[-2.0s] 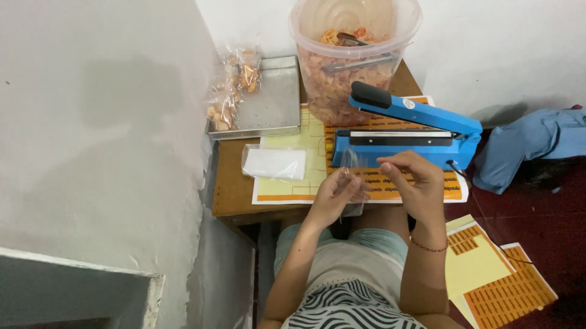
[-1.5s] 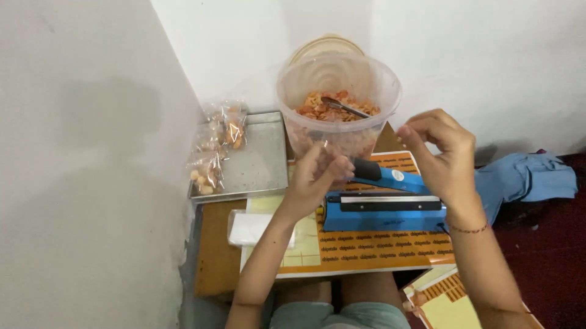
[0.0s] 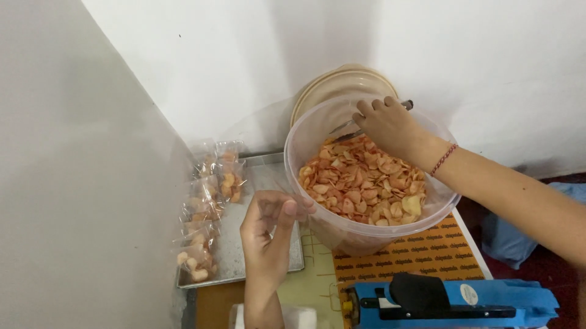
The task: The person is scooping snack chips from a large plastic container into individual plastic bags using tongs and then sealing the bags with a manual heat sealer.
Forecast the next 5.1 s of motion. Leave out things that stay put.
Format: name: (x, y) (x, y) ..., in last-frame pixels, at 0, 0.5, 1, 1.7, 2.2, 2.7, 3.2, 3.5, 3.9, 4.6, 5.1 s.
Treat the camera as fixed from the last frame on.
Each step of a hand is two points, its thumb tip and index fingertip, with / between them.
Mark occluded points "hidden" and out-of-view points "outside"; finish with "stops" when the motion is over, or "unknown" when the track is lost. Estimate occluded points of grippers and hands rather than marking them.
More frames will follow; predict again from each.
metal tongs: (364, 128) (360, 128) (364, 140) (358, 134) (358, 140) (359, 134) (356, 142) (359, 136) (348, 141) (348, 135) (352, 134)
small clear plastic bag: (286, 203) (288, 202) (291, 200) (295, 201) (293, 198) (295, 198) (298, 197) (305, 199) (310, 205) (333, 213) (338, 217)
left hand: (290, 203)/(295, 203) (289, 203)/(293, 201) (289, 200)/(295, 200) (294, 201)/(299, 201) (292, 200)/(297, 198) (296, 198)/(300, 198) (299, 198)/(305, 198) (305, 201)/(311, 202) (306, 205)/(314, 203) (334, 221)/(334, 214) (340, 227)/(340, 219)
right hand: (377, 137)/(357, 115) (378, 129)/(360, 121) (381, 135)/(358, 127) (374, 135)/(356, 123) (376, 140)/(351, 131) (380, 132)/(358, 126) (375, 143)/(354, 132) (373, 138)/(359, 132) (360, 140)/(344, 134) (363, 133)/(345, 132) (371, 129)/(347, 128)

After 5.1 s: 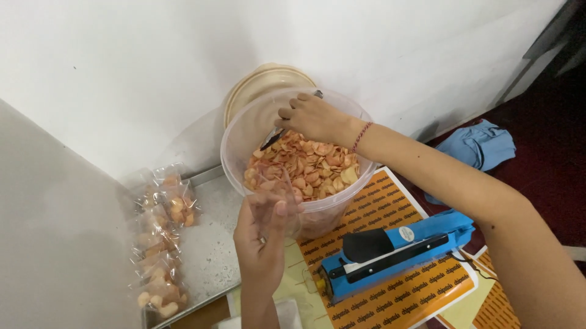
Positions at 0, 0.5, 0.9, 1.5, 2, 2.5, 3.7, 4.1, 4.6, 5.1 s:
metal tongs: (284, 128) (282, 131) (282, 128) (286, 100) (301, 112) (294, 125) (291, 129) (287, 130) (283, 119) (273, 106)
small clear plastic bag: (279, 199) (276, 195) (262, 207) (255, 206) (264, 217) (268, 219) (236, 208) (232, 205) (219, 202) (221, 204)
pale curved chip: hidden hidden hidden (240, 128) (261, 162) (267, 190) (258, 223) (258, 224) (254, 229) (256, 231)
orange-edged chip: hidden hidden hidden hidden hidden hidden hidden hidden (253, 138) (229, 127)
left hand: (282, 206)/(283, 201) (283, 205)/(287, 201) (259, 207)/(261, 202) (263, 212)/(271, 211) (265, 226)/(276, 232) (271, 220)/(290, 219) (235, 205)/(252, 199) (225, 202)/(238, 195) (219, 200)/(227, 192) (222, 200)/(231, 194)
right hand: (299, 119)/(278, 123) (297, 120)/(278, 124) (301, 127)/(275, 123) (298, 84)/(286, 83) (302, 90)/(294, 102) (293, 117)/(279, 126) (305, 126)/(294, 123) (300, 130)/(292, 125) (299, 120)/(285, 115) (280, 106)/(270, 100)

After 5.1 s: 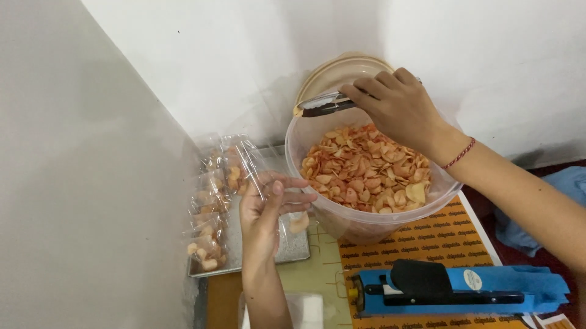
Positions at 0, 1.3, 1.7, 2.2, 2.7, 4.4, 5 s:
metal tongs: (348, 98) (358, 111) (360, 112) (364, 113) (347, 98) (372, 117) (364, 119)
small clear plastic bag: (273, 187) (304, 200) (305, 200) (307, 198) (275, 238) (281, 220) (298, 220)
pale curved chip: (299, 223) (302, 242) (302, 243) (301, 240) hidden hidden hidden
orange-edged chip: (298, 111) (302, 146) (304, 148) (304, 229) (287, 259) hidden hidden
left hand: (275, 185)/(284, 180) (310, 201)/(314, 192) (312, 203)/(316, 194) (312, 203)/(317, 194) (271, 232)/(282, 231) (312, 263)/(302, 233) (320, 229)/(315, 222)
right hand: (355, 99)/(347, 90) (363, 91)/(353, 97) (355, 94)/(355, 99) (352, 98)/(365, 101) (352, 96)/(345, 84) (381, 119)/(370, 105) (382, 114)/(362, 109)

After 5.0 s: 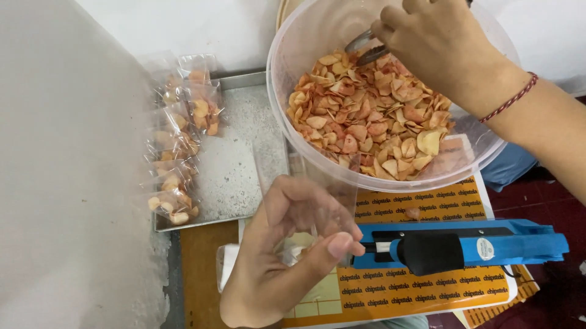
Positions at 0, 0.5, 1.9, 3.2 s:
metal tongs: (385, 39) (374, 37) (406, 34) (413, 54)
small clear plastic bag: (307, 215) (294, 210) (312, 183) (298, 188)
round yellow chip: hidden (322, 67) (296, 88) (308, 123)
left hand: (346, 235)/(333, 216) (330, 225)/(318, 205) (339, 214)/(331, 177) (330, 215)/(323, 178)
right hand: (412, 33)/(384, 22) (398, 24)/(380, 28) (404, 12)/(408, 8) (410, 42)/(406, 38)

